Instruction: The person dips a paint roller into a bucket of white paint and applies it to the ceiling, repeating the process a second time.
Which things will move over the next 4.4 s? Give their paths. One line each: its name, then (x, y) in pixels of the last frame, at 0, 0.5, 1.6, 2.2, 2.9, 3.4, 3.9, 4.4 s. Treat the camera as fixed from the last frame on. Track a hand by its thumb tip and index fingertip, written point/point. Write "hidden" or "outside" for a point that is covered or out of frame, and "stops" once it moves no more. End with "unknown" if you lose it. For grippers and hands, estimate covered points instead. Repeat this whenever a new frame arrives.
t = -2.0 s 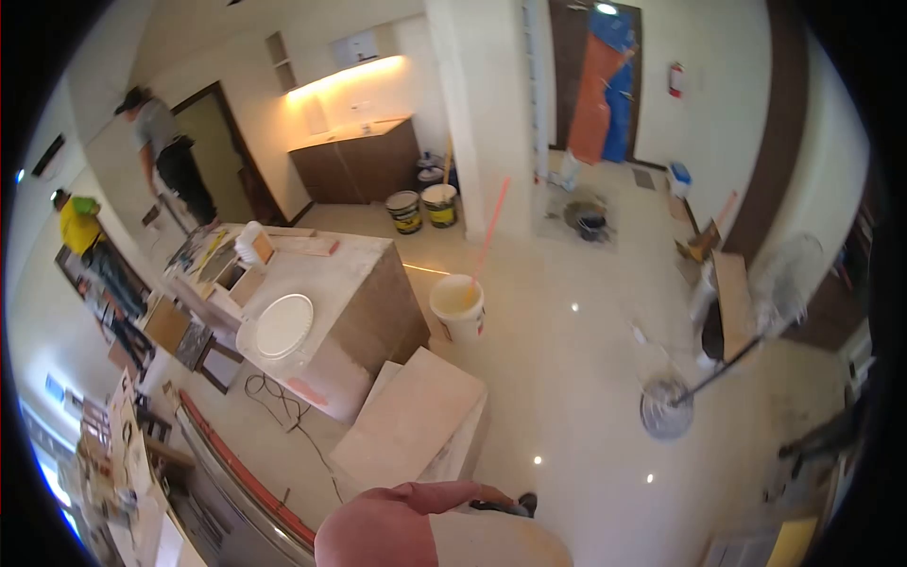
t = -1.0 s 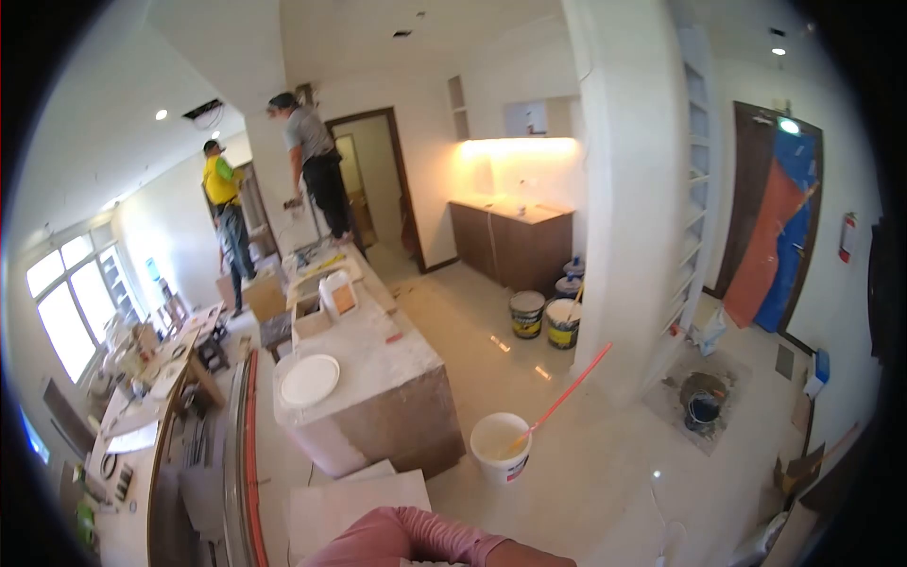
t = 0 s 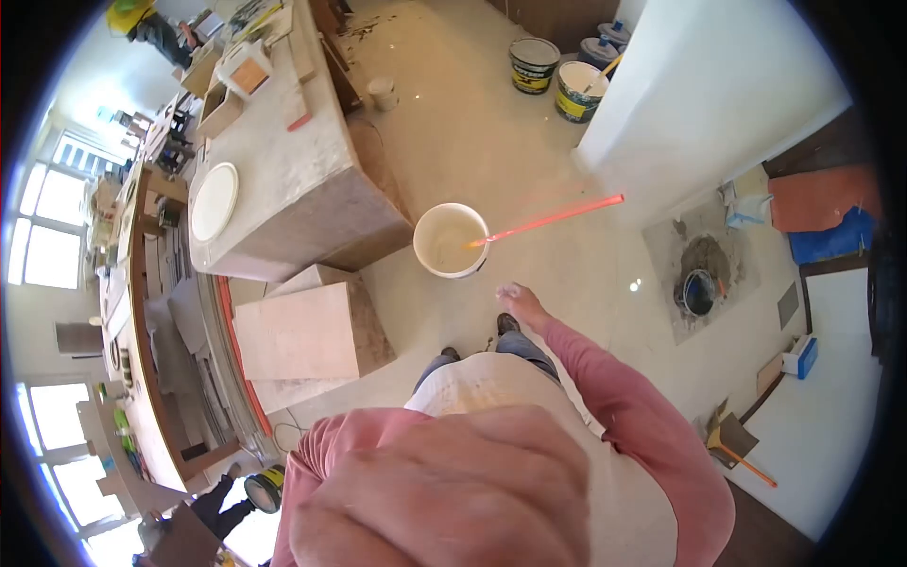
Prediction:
paint roller with long orange pole: (541, 221) (538, 222) (542, 261) (529, 266) (533, 270) stops
left hand: outside (711, 552)/(759, 480) (474, 334)/(471, 319) (453, 379)/(453, 382) (451, 377)/(450, 376) (459, 384)/(461, 385) (457, 385)/(458, 385) (455, 366)/(454, 368)
right hand: (497, 299)/(497, 294) (572, 215)/(571, 205) (602, 269)/(608, 272) (580, 283)/(592, 289) (579, 288)/(585, 300) (576, 295)/(589, 300) (581, 296)/(594, 299) (579, 304)/(593, 309)

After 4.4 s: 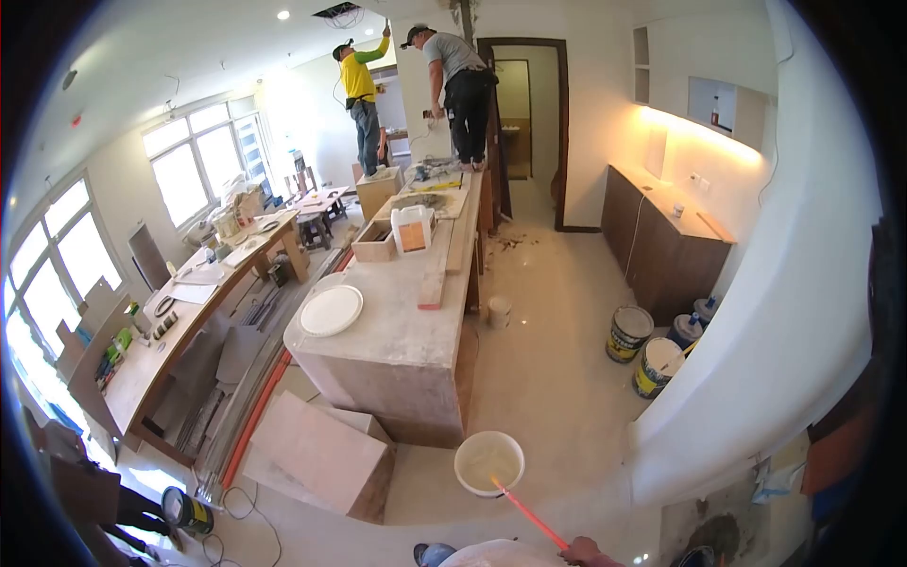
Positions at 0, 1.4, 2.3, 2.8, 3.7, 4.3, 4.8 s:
paint roller with long orange pole: (536, 520) (532, 520) (493, 528) (461, 532) (428, 565) (425, 559) (410, 553)
left hand: (429, 556)/(426, 557) (430, 553)/(424, 553) (393, 545)/(393, 544) (347, 551)/(354, 546) outside (178, 400)/(184, 390) (115, 192)/(130, 176)
right hand: (560, 553)/(572, 560) (561, 563)/(568, 564) outside outside outside outside outside

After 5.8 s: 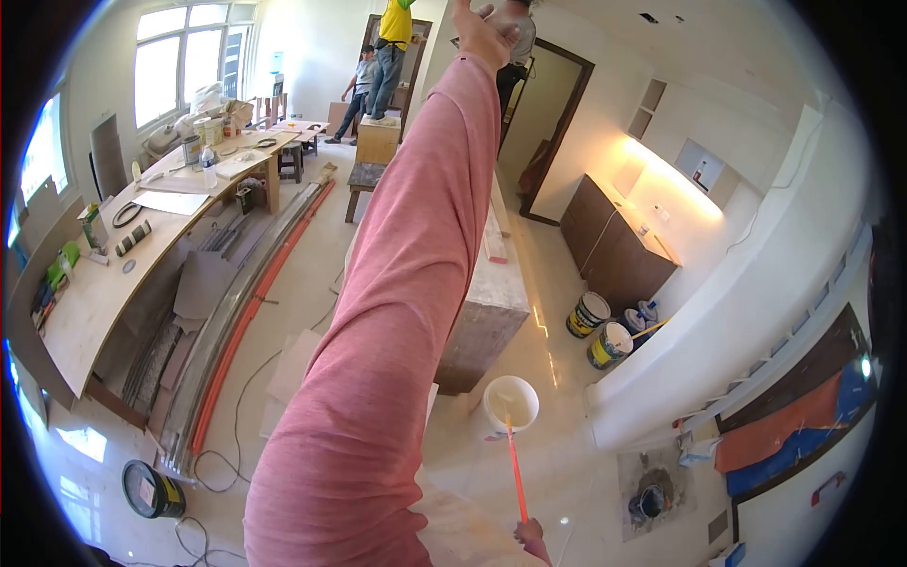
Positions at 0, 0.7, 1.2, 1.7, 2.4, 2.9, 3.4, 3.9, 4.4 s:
left hand: outside/(489, 5) outside/(515, 2) outside/(502, 4) outside/(509, 10) (502, 229)/(522, 232) (446, 429)/(453, 437) (364, 481)/(359, 487) (385, 482)/(379, 487) (380, 474)/(373, 478)

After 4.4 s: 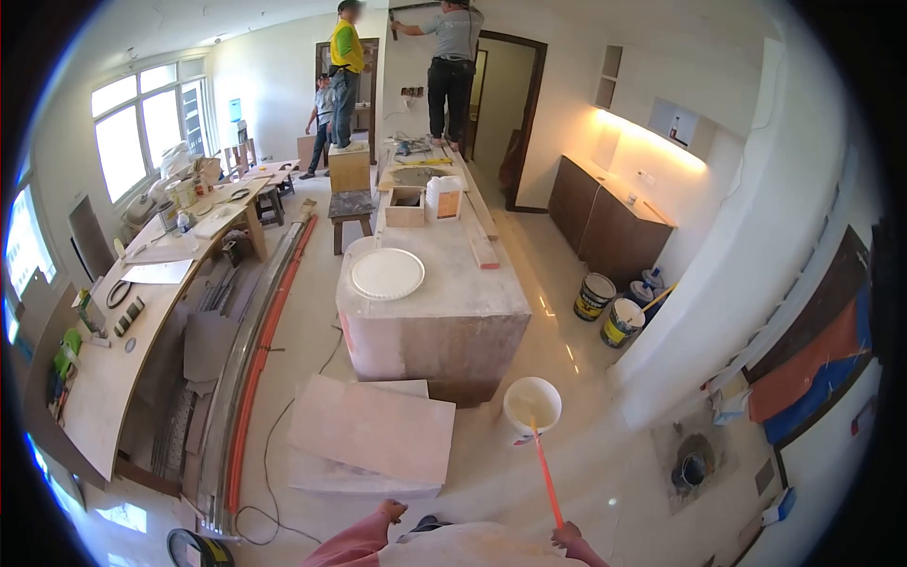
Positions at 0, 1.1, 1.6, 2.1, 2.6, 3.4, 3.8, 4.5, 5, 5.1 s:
paint roller with long orange pole: (547, 475) (545, 471) (545, 472) (545, 468) (555, 466) (567, 467) (561, 463) (569, 472) stops
left hand: (410, 504)/(405, 510) (413, 493)/(408, 497) (414, 508)/(409, 512) (413, 485)/(408, 489) (410, 510)/(406, 511) (417, 524)/(412, 523) (415, 529)/(410, 530) (421, 539)/(414, 539) (428, 548)/(420, 549) (426, 550)/(417, 550)
right hand: (552, 532)/(553, 535) (551, 531)/(550, 534) (549, 533)/(550, 534) (543, 525)/(548, 530) (563, 517)/(563, 531) (575, 510)/(576, 521) (570, 514)/(573, 523) (579, 521)/(582, 529) stops

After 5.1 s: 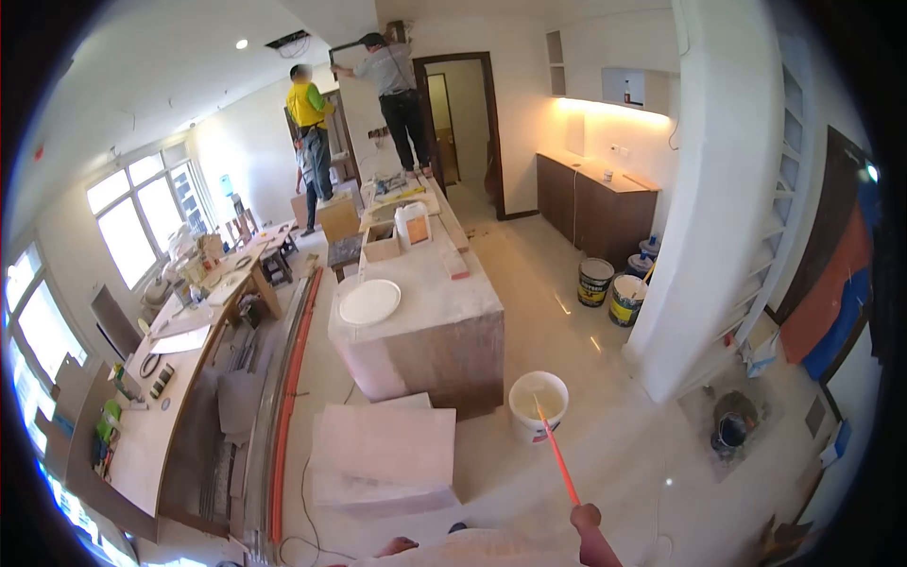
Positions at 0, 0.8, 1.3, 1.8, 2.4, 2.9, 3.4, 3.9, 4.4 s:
left hand: (420, 543)/(415, 544) (432, 547)/(428, 543) (434, 551)/(430, 551) (434, 553)/(431, 554) (435, 550)/(430, 553) (434, 559)/(430, 560) (420, 492)/(418, 483) (389, 410)/(387, 391) (281, 291)/(289, 249)

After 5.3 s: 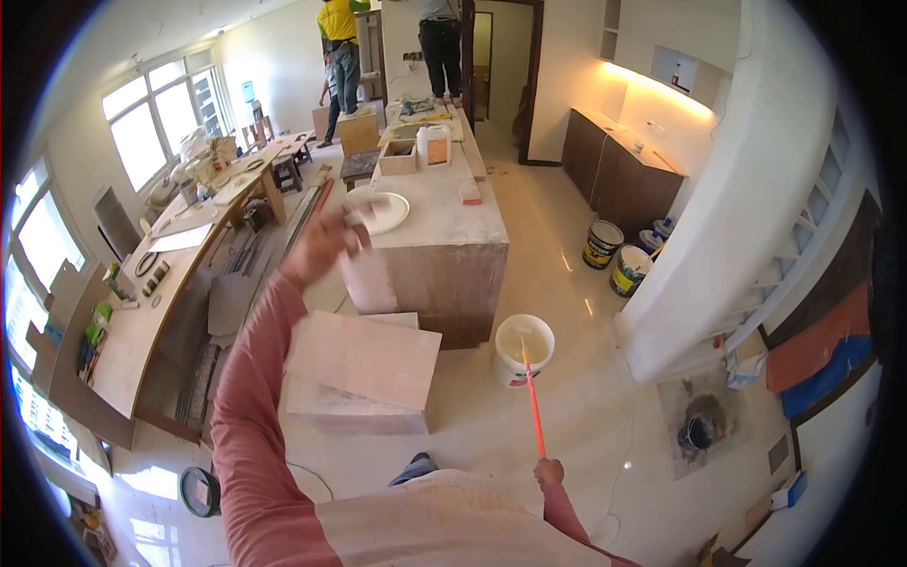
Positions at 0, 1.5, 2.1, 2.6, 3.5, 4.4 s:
left hand: (354, 236)/(369, 217) (427, 336)/(435, 314) (424, 244)/(442, 212) (427, 430)/(430, 424) (385, 478)/(383, 478) (394, 472)/(395, 469)

